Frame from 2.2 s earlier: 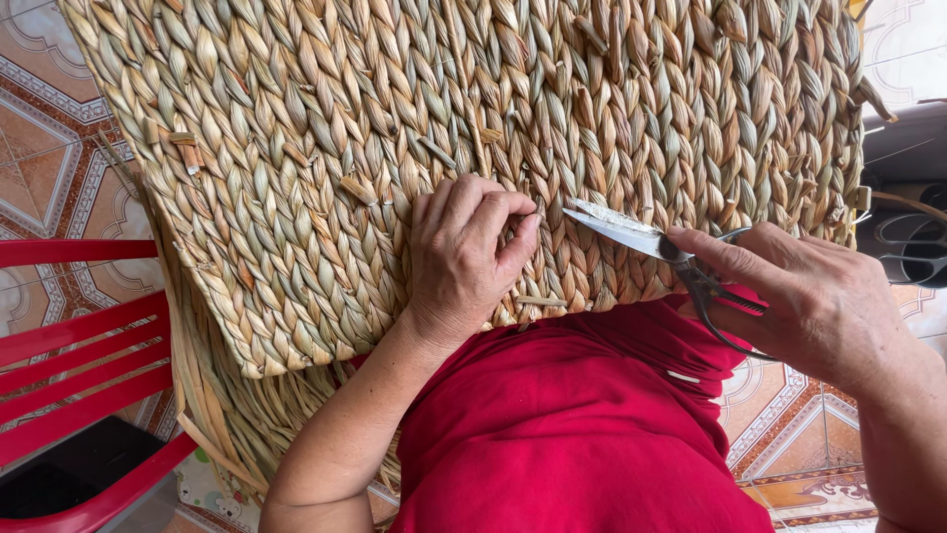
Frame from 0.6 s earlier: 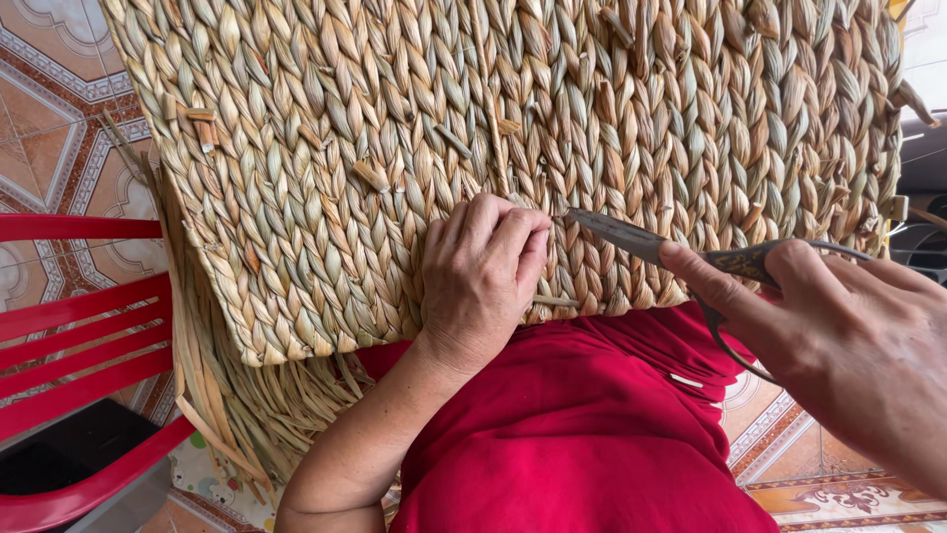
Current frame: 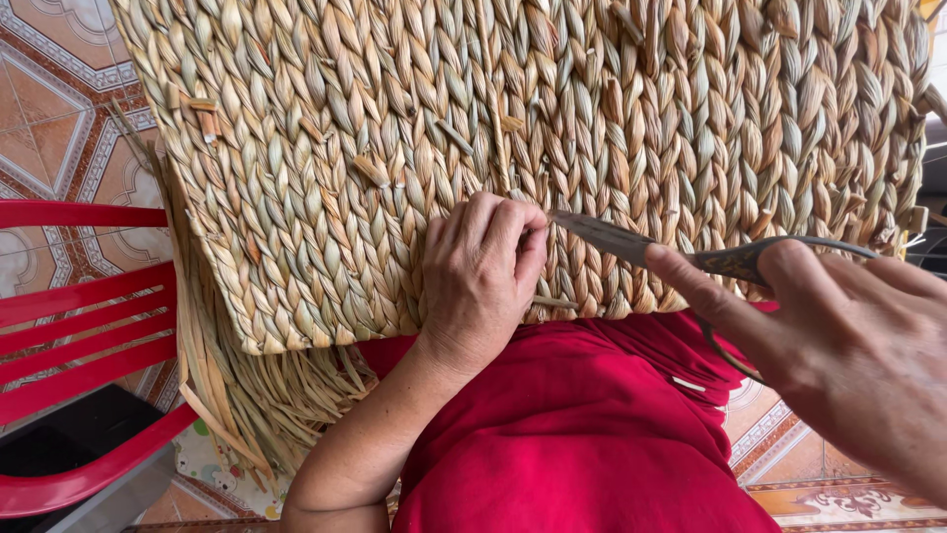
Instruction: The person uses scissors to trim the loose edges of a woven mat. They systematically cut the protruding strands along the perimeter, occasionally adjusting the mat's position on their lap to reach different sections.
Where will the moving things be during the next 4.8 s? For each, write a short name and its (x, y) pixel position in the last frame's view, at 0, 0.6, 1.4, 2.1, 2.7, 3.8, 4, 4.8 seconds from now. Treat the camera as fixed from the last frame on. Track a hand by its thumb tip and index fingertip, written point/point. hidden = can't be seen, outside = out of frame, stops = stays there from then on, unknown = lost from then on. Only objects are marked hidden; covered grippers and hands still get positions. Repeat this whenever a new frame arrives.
large metal scissors with dark handles: (681, 259) (685, 259) (686, 265) (678, 239) (690, 236) (680, 221) (678, 217) (657, 254)
left hand: (543, 227)/(531, 225) (551, 218)/(535, 226) (555, 218)/(551, 209) (540, 224)/(538, 216) (536, 214)/(530, 211) (534, 216)/(528, 214) (536, 218)/(530, 215) (534, 204)/(529, 205)
right hand: (762, 315)/(668, 262) (755, 302)/(676, 262) (763, 302)/(673, 262) (714, 284)/(655, 240) (777, 262)/(679, 241) (719, 254)/(648, 218) (722, 260)/(653, 214) (687, 291)/(659, 247)

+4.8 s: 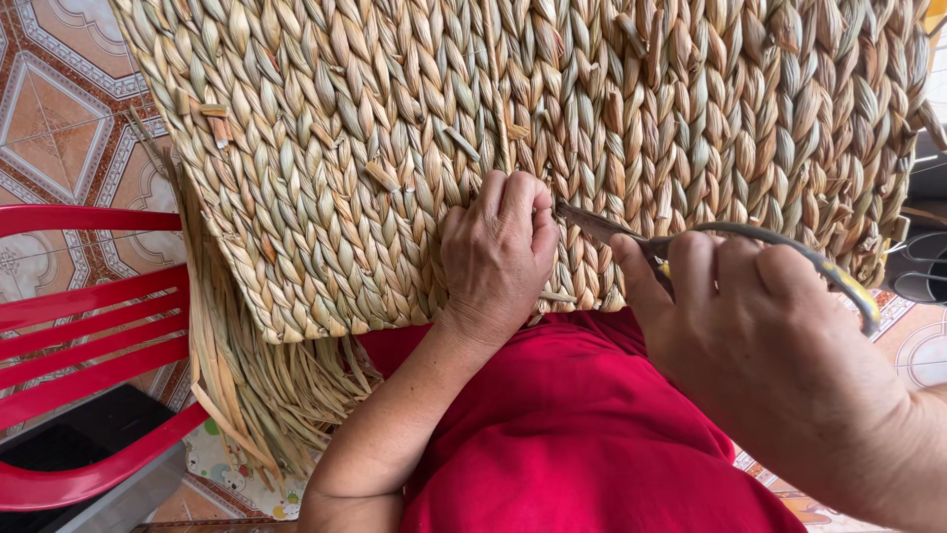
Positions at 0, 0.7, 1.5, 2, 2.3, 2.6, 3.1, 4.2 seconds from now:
large metal scissors with dark handles: (666, 255) (686, 213) (702, 228) (692, 235) (705, 245) (707, 244) (738, 236) (733, 259)
left hand: (542, 204)/(536, 205) (546, 222)/(534, 213) (558, 227)/(541, 230) (560, 229)/(546, 223) (566, 314)/(560, 300) (536, 388)/(531, 388) (519, 311)/(533, 264) (493, 334)/(492, 294)
right hand: (696, 292)/(668, 247) (734, 245)/(657, 203) (750, 275)/(674, 224) (766, 275)/(677, 236) (750, 305)/(689, 241) (753, 306)/(698, 245) (753, 292)/(752, 214) (723, 312)/(735, 229)

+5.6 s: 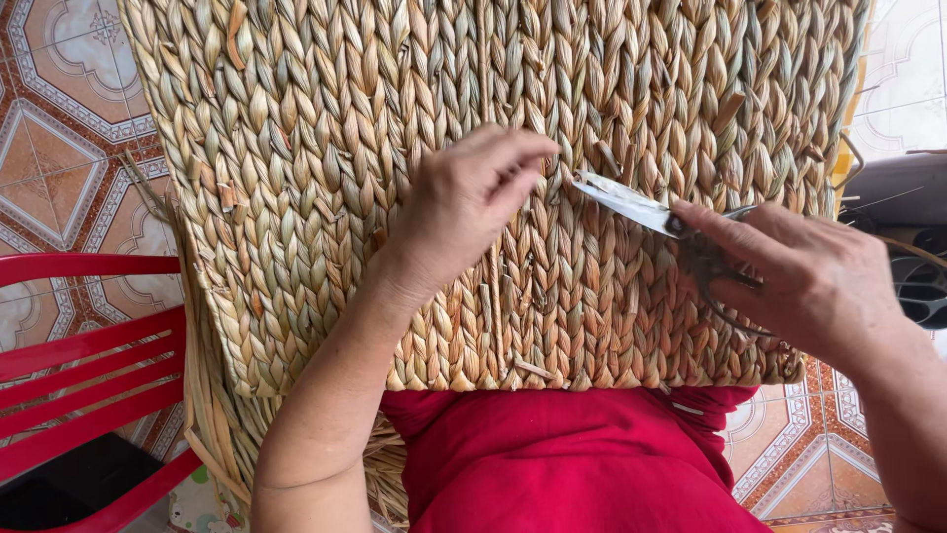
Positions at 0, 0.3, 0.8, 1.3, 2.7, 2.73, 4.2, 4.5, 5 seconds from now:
large metal scissors with dark handles: (681, 227) (689, 239) (671, 251) (711, 261) (695, 270) (699, 266) (702, 250) (747, 164) (704, 152)
left hand: (532, 170)/(537, 158) (572, 192)/(563, 188) (573, 172)/(565, 173) (597, 219)/(582, 211) (562, 146)/(558, 147) (568, 149)/(571, 146) (552, 103)/(547, 103) (597, 124)/(585, 103) (608, 97)/(595, 101)
right hand: (715, 286)/(686, 215) (722, 302)/(690, 221) (701, 313)/(666, 235) (734, 316)/(717, 243) (728, 331)/(690, 248) (730, 322)/(698, 245) (732, 309)/(709, 236) (749, 224)/(760, 147) (719, 215)/(714, 135)

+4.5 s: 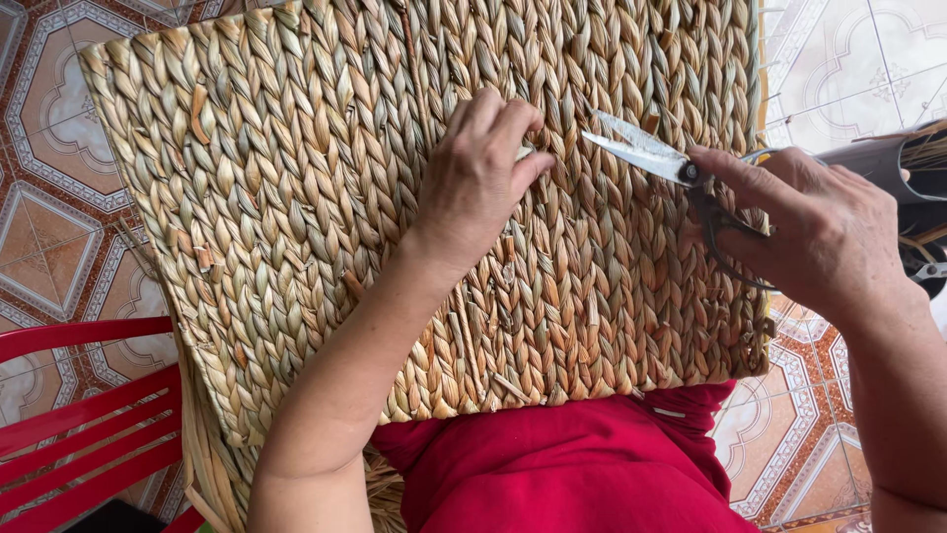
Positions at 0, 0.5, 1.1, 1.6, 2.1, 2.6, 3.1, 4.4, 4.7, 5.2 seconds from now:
large metal scissors with dark handles: (691, 175) (650, 167) (726, 172) (717, 255) (716, 249) (709, 256) (763, 253) (737, 224) (802, 221) (760, 213)
left hand: (546, 152)/(530, 135) (553, 126)/(540, 131) (564, 204)/(540, 144) (375, 111)/(363, 82) (591, 195)/(603, 185) (586, 180)/(598, 180) (597, 227)/(623, 191) (639, 103)/(640, 99) (666, 201)/(692, 176) (674, 164)/(672, 160)
right hand: (703, 230)/(699, 159) (674, 225)/(655, 152) (726, 227)/(743, 149) (749, 312)/(727, 240) (753, 307)/(718, 231) (757, 301)/(706, 247) (772, 303)/(778, 226) (753, 287)/(746, 212) (805, 280)/(822, 204) (777, 277)/(766, 197)

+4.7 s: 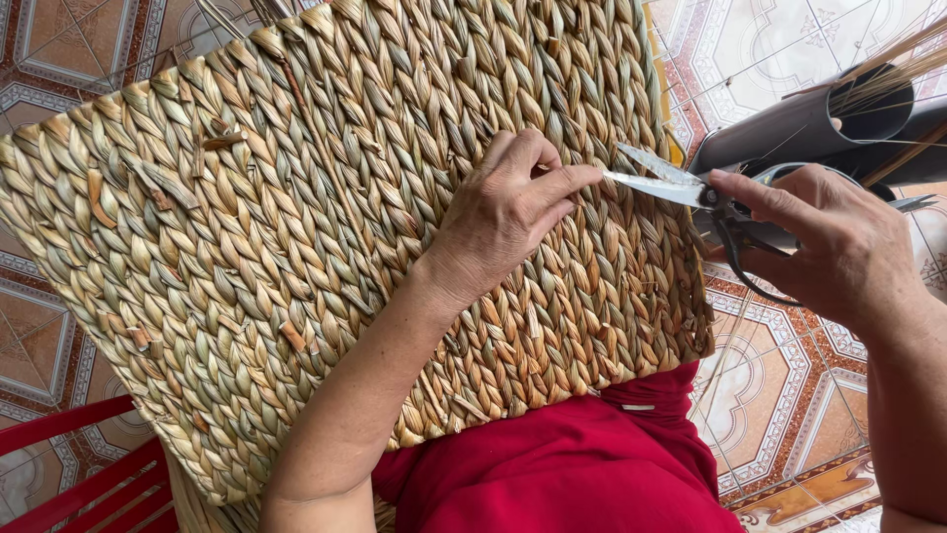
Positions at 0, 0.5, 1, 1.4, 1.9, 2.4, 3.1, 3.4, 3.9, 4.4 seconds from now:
large metal scissors with dark handles: (710, 198) (668, 199) (677, 197) (753, 215) (701, 218) (768, 150) (758, 223) (775, 243) (723, 244) (736, 234)
left hand: (574, 206)/(590, 179) (575, 169)/(572, 165) (533, 119)/(536, 116) (648, 141)/(635, 133) (648, 154)/(633, 152) (537, 47)/(550, 42) (634, 191)/(647, 177) (701, 201)/(690, 189) (677, 192)/(658, 184) (594, 260)/(602, 239)
right hand: (728, 253)/(721, 181) (699, 256)/(667, 184) (690, 251)/(682, 181) (749, 266)/(762, 197) (710, 283)/(712, 205) (744, 213)/(785, 141) (736, 275)/(774, 203) (746, 294)/(787, 225) (731, 287)/(728, 228) (740, 289)/(744, 227)

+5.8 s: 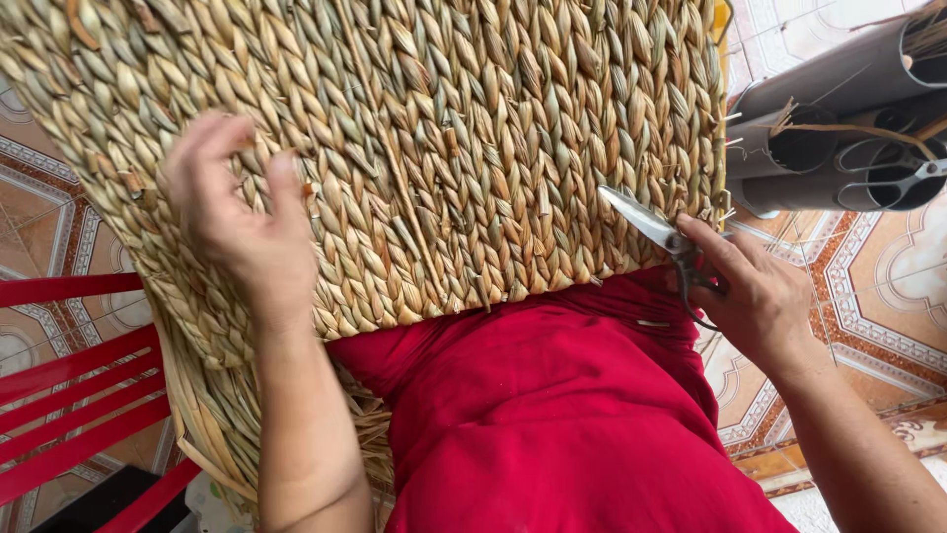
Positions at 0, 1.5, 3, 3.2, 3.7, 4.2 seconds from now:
large metal scissors with dark handles: (676, 244) (641, 190) (674, 265) (675, 263) (690, 266) (695, 257)
woven straw mat: (377, 111) (377, 111) (332, 84) (327, 91) (334, 102) (328, 106)
left hand: (272, 142)/(252, 124) (480, 151)/(486, 152) (536, 246)/(532, 202) (582, 285)/(585, 275) (558, 214)/(573, 213) (558, 215)/(578, 214)
right hand: (689, 278)/(684, 221) (655, 233)/(641, 168) (667, 302)/(659, 228) (670, 296)/(654, 230) (693, 295)/(668, 239) (695, 280)/(666, 237)

